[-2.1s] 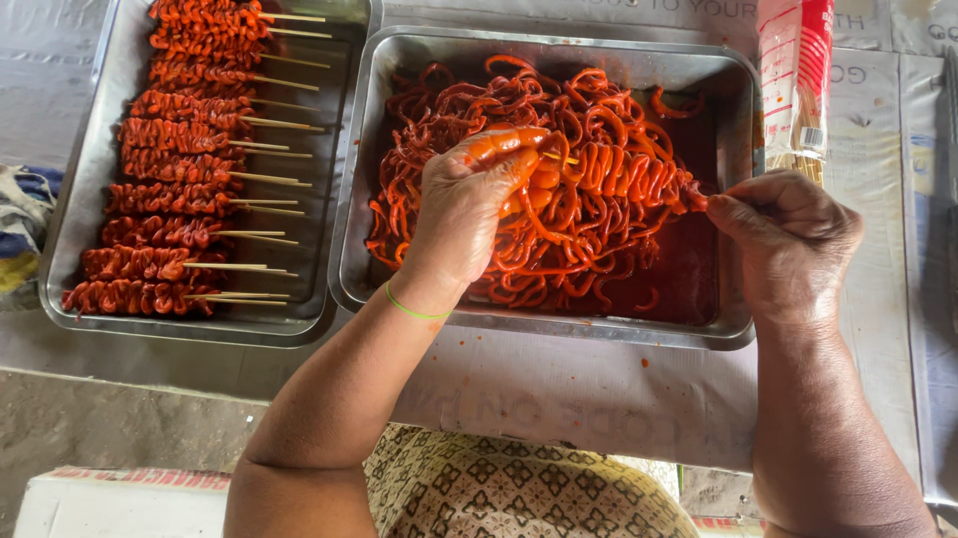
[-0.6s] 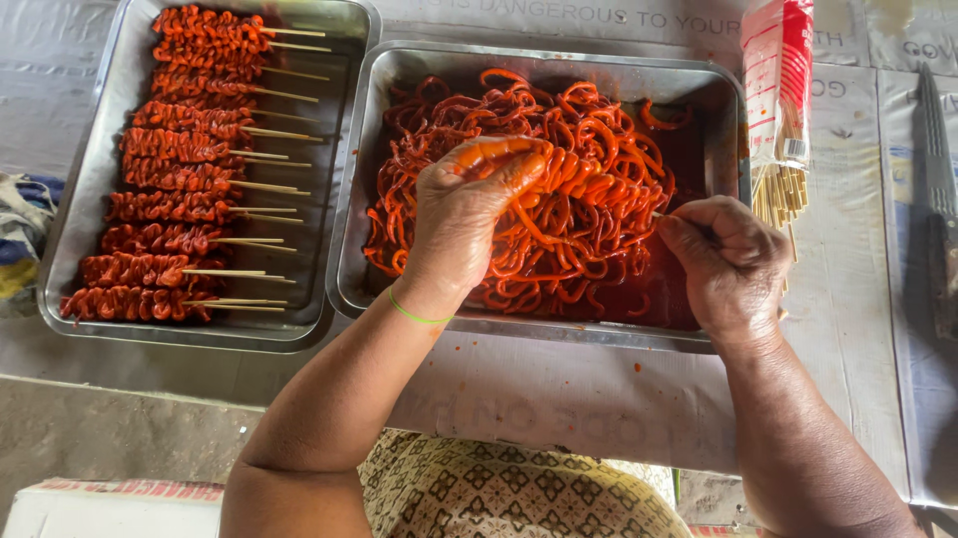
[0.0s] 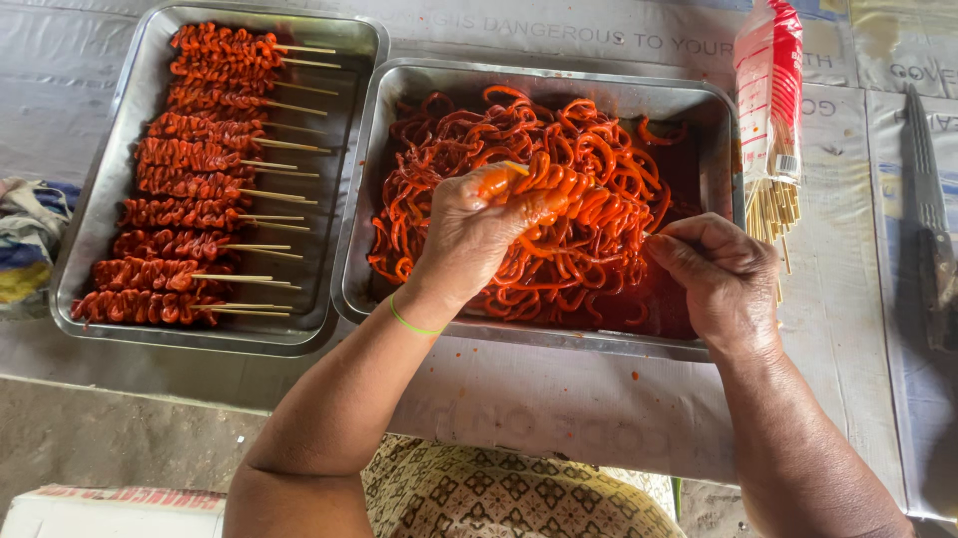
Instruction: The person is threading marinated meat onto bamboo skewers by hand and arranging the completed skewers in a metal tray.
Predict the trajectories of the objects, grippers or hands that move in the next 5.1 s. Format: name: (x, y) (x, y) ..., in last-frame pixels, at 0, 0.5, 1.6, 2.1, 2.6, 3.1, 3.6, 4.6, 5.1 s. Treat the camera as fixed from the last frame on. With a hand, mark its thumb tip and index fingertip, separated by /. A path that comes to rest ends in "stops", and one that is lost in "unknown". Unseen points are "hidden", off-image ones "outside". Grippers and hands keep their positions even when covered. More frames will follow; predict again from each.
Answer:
bamboo skewer full of red meat: (584, 202) (603, 197) (593, 190) (582, 209) (585, 198) (560, 201) (549, 202) (603, 183) (598, 181)
left hand: (548, 202)/(552, 176) (520, 172)/(526, 158) (529, 176)/(533, 156) (543, 195)/(542, 186) (535, 200)/(537, 171) (556, 210)/(556, 183) (582, 236)/(586, 206) (521, 183)/(534, 165) (545, 203)/(563, 201)
right hand: (656, 243)/(659, 241) (688, 229)/(696, 225) (669, 231)/(681, 233) (660, 237)/(665, 240) (661, 238)/(668, 239) (642, 249)/(648, 255) (632, 254)/(638, 258) (689, 232)/(692, 229) (679, 236)/(675, 239)

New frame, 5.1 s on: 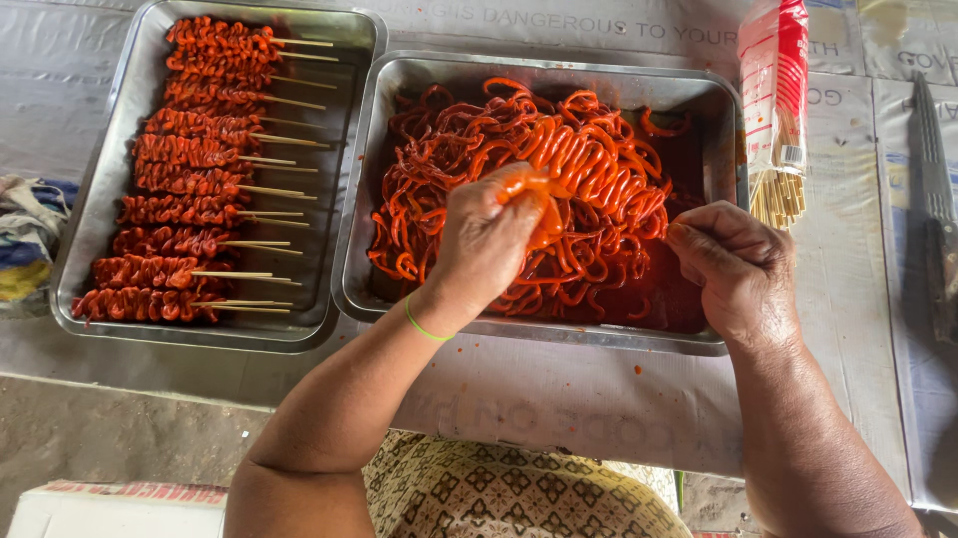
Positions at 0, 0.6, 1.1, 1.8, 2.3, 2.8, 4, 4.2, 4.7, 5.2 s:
bamboo skewer full of red meat: (596, 173) (599, 192) (589, 167) (269, 98) (252, 100) (245, 92) (272, 88) (215, 84) stops
left hand: (542, 196)/(560, 194) (557, 187)/(575, 159) (555, 266)/(544, 213) (354, 325)/(320, 297) (307, 310)/(261, 280) (313, 289)/(270, 253) (309, 262)/(273, 236) (325, 263)/(293, 233) (426, 296)/(418, 266) (341, 329)/(313, 304)
right hand: (677, 228)/(673, 232) (683, 249)/(682, 241) (687, 234)/(690, 235) (354, 101)/(354, 100) (330, 108)/(331, 104) (323, 105)/(323, 92) (355, 88)/(347, 86) (330, 98)/(328, 79) (490, 121)/(485, 98) (697, 107)/(708, 93)

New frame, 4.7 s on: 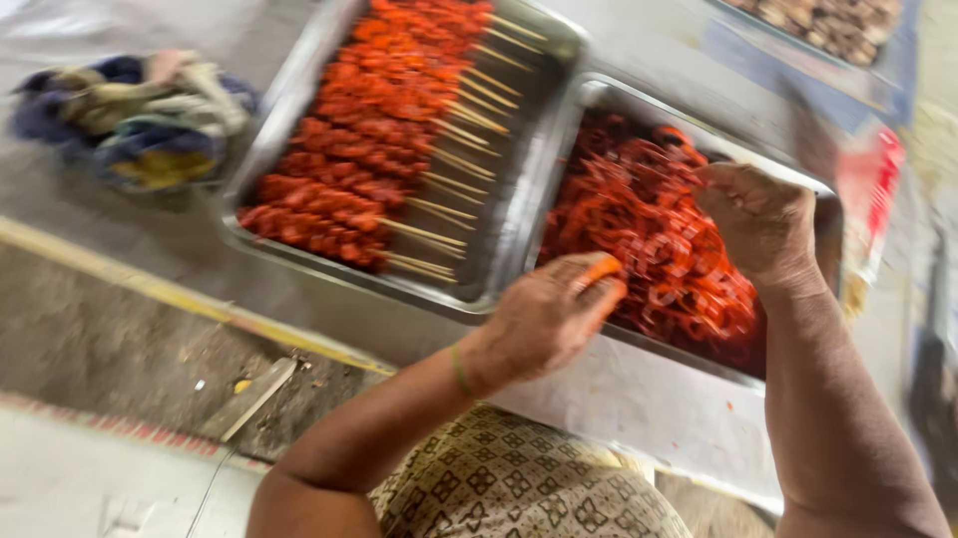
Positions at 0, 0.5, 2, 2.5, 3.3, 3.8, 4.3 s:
thin bamboo skewer: hidden hidden (795, 294) (820, 375) (868, 379) (902, 360) (949, 333)
red marinated intestine strand: hidden hidden (735, 168) (722, 161) (706, 153) (788, 203) (747, 323)
left hand: (607, 306)/(617, 279) (604, 316)/(612, 290) (780, 112)/(767, 121) unknown
right hand: (699, 191)/(705, 172) (786, 241)/(793, 235) (820, 337)/(804, 321) (825, 410)/(828, 414) (848, 426)/(837, 419) (939, 354)/(929, 353) (937, 342)/(934, 348)

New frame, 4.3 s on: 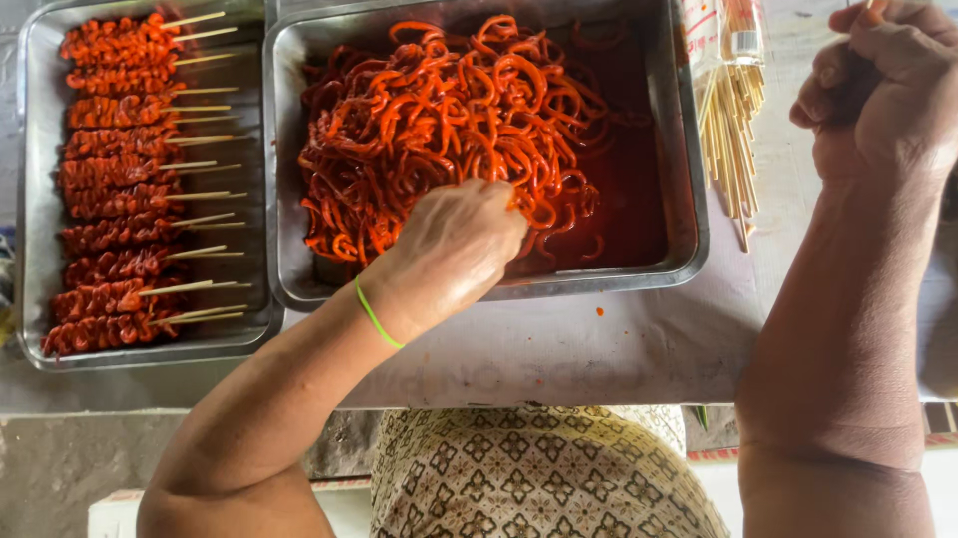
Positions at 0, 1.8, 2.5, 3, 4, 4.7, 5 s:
thin bamboo skewer: (870, 4) (880, 12) (849, 19) (725, 61) (518, 133) (528, 152) (526, 152)
red marinated intestine strand: (516, 206) (587, 85) (625, 157) (581, 156) (475, 154) (453, 148) (452, 147)
left hand: (505, 237)/(494, 246) (576, 24)/(550, 47) (601, 169)/(603, 181) (596, 196)/(592, 197) (457, 125)/(461, 106) (417, 116)/(419, 96) (424, 119)/(429, 100)
right hand: (864, 29)/(857, 44) (879, 28)/(873, 43) (851, 44)/(848, 39) (858, 35)/(853, 32) (596, 187)/(583, 169) (600, 194)/(595, 185) (594, 194)/(589, 186)

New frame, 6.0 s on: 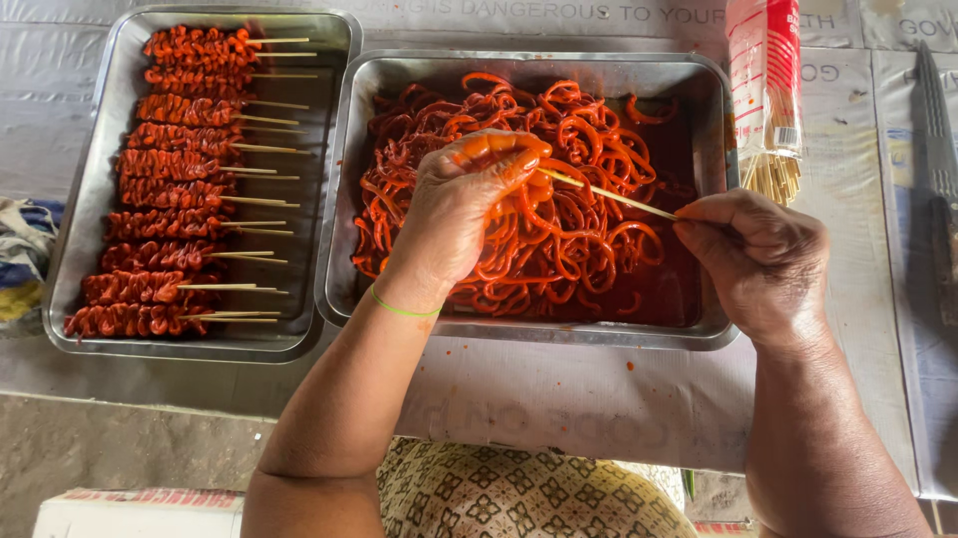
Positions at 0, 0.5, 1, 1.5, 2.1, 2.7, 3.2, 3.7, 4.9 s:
thin bamboo skewer: (611, 194) (620, 190) (614, 174) (636, 195) (618, 192) (635, 186) (631, 188) (608, 190) (638, 190)
red marinated intestine strand: (557, 170) (564, 167) (586, 166) (570, 175) (575, 175) (583, 176) (571, 171) stops
left hand: (526, 156)/(536, 144) (531, 163)/(534, 144) (562, 187)/(573, 165) (530, 157)/(543, 147) (546, 165)/(550, 150) (545, 164)/(555, 155) (533, 164)/(538, 150) (563, 177)/(562, 165) (532, 156)/(534, 137)
right hand: (681, 226)/(687, 218) (686, 223)/(694, 213) (673, 222)/(678, 209) (689, 223)/(704, 219) (665, 226)/(676, 217) (694, 216)/(701, 205) (689, 214)/(701, 210) (662, 226)/(676, 218) (709, 213)/(721, 211)

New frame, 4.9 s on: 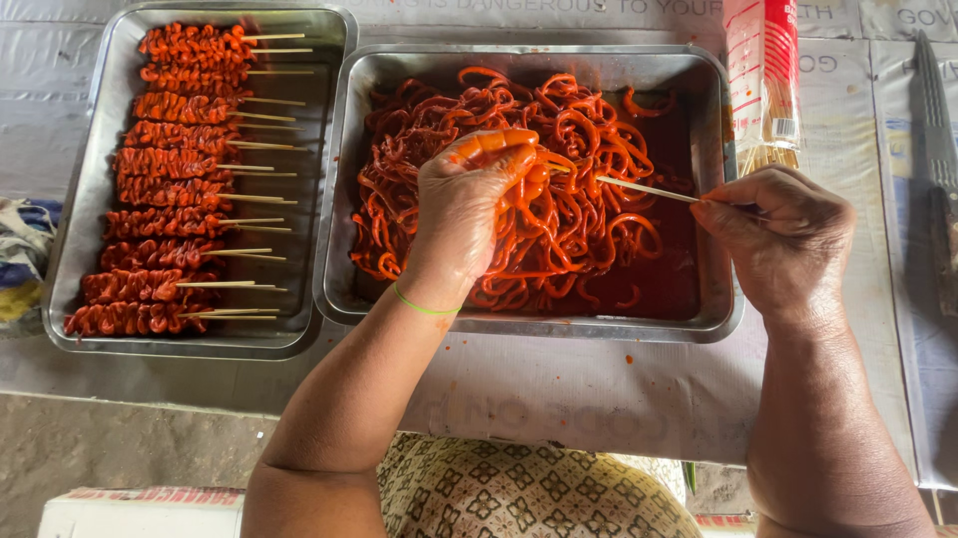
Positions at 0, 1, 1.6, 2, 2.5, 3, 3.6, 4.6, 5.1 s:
thin bamboo skewer: (632, 185) (621, 158) (623, 176) (615, 178) (629, 156) (625, 172) (615, 175) (631, 177) (612, 179)
red marinated intestine strand: (566, 172) (576, 142) (571, 163) (564, 162) (589, 140) (575, 156) (565, 159) (573, 163) (559, 161)
left hand: (525, 152)/(527, 133) (550, 167)/(566, 158) (522, 150)/(525, 133) (527, 155)/(529, 137) (556, 168)/(571, 157) (524, 149)/(527, 138) (533, 155)/(538, 139) stops
right hand: (702, 207)/(714, 205) (680, 201)/(683, 192) (687, 207)/(700, 197) (674, 210)/(686, 201) (691, 197)/(691, 187) (686, 207)/(696, 196) (672, 210)/(684, 204) (706, 200)/(718, 199) (679, 204)/(693, 203)

